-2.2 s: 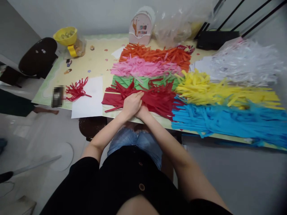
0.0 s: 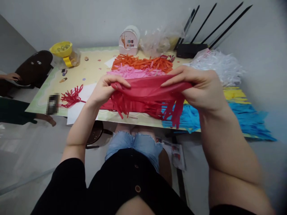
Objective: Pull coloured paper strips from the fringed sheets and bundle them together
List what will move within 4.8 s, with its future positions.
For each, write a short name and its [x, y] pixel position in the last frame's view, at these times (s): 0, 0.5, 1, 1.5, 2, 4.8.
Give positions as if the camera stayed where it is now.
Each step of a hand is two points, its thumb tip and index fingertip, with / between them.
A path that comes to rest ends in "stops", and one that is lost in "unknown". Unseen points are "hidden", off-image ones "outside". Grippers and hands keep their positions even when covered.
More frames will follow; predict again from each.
red fringed paper sheet: [148, 90] [142, 98] [145, 88] [146, 81] [147, 78] hidden
black smartphone: [53, 104] [53, 104] [53, 104] [53, 104] [53, 104] [56, 113]
left hand: [123, 84]/[126, 87] [126, 91]/[124, 92] [134, 87]/[124, 84] [134, 83]/[118, 83] [132, 81]/[123, 79] [53, 112]/[61, 109]
right hand: [178, 90]/[161, 89] [168, 95]/[147, 94] unknown

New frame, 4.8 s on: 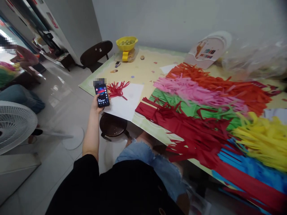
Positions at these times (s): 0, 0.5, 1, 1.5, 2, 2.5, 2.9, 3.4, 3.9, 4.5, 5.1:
red fringed paper sheet: hidden hidden outside [251, 135] [232, 123] [242, 128] [243, 129] [241, 129] [238, 125] [217, 138] [189, 139]
black smartphone: [102, 94] [94, 86] [100, 81] [99, 86] stops
left hand: [100, 92]/[106, 92] [91, 82]/[98, 85] [112, 83]/[107, 78] [238, 136]/[212, 126] [215, 118]/[206, 116] [223, 113]/[215, 116] [218, 119]/[206, 123] [218, 123]/[215, 116] [219, 119]/[211, 117] [201, 133]/[194, 131] [173, 131]/[176, 134]

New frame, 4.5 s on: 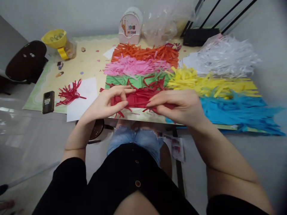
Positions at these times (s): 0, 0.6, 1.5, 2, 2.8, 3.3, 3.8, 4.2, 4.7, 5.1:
red fringed paper sheet: [140, 105] [132, 114] [89, 119] [71, 135] [83, 126] [76, 141] [109, 126] [117, 119] stops
left hand: [130, 107]/[128, 108] [120, 114]/[124, 115] [72, 109]/[82, 105] [59, 117]/[71, 115] [76, 110]/[80, 112] [74, 127]/[77, 129] [113, 114]/[114, 117] [122, 114]/[121, 118] stops
right hand: [155, 106]/[146, 111] [134, 115]/[127, 110] [78, 105]/[82, 106] [96, 97]/[96, 98] [97, 91]/[96, 92] [94, 96]/[93, 95] [139, 63]/[138, 62] [137, 47]/[139, 44] unknown

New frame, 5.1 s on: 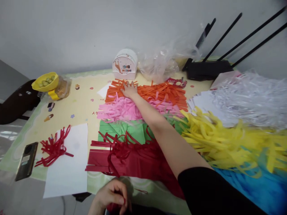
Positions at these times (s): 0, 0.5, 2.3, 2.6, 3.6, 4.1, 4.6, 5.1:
red fringed paper sheet: [114, 208] [115, 209] [117, 205] [116, 199] [135, 177] [134, 184] [133, 179] [133, 183]
left hand: [120, 203]/[120, 204] [121, 205]/[123, 205] [120, 202]/[122, 202] [120, 200]/[122, 200] outside outside/[129, 213] outside/[127, 204] outside/[121, 204]

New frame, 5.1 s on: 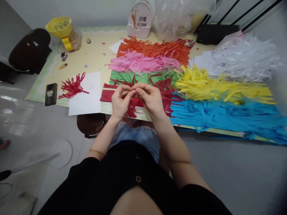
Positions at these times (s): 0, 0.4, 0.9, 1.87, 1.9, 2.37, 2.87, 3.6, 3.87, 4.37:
red fringed paper sheet: [133, 105] [131, 108] [128, 114] [71, 84] stops
blue fringed paper sheet: [226, 116] [226, 116] [226, 116] [226, 116] [226, 116] [226, 116] [233, 105] [263, 97] [273, 78] outside
left hand: [138, 89]/[130, 92] [137, 93]/[133, 94] [132, 99]/[130, 101] [132, 87]/[137, 84] [135, 88]/[140, 83] [160, 91]/[162, 86] [230, 115]/[223, 115] [265, 86]/[260, 88] [282, 60]/[265, 66] outside
right hand: [136, 90]/[134, 90] [135, 89]/[134, 90] [131, 99]/[131, 99] [149, 85]/[146, 82] [148, 87]/[145, 83] [237, 118]/[230, 116] [235, 123]/[224, 121] [209, 103]/[215, 94] [207, 102]/[214, 94] [217, 106]/[215, 99]

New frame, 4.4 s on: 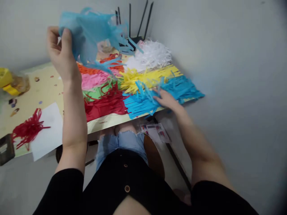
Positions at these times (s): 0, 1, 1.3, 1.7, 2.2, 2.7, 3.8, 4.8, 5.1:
blue fringed paper sheet: [90, 36] [84, 102] [87, 98] [83, 106] [86, 107] [79, 102] [80, 106] [73, 107] [74, 113]
left hand: [69, 28]/[64, 44] [73, 106]/[70, 102] [74, 103]/[74, 99] [60, 116]/[70, 116] [80, 110]/[74, 113] [69, 107]/[63, 109] [73, 112]/[65, 108] [59, 115]/[63, 118] [66, 119]/[66, 120]
right hand: [152, 96]/[152, 91] [88, 104]/[93, 99] [95, 95]/[96, 91] [99, 102]/[98, 104] [87, 108]/[90, 102] [86, 105]/[97, 101] [88, 105]/[87, 98] [86, 104]/[87, 104] [82, 117]/[86, 117]

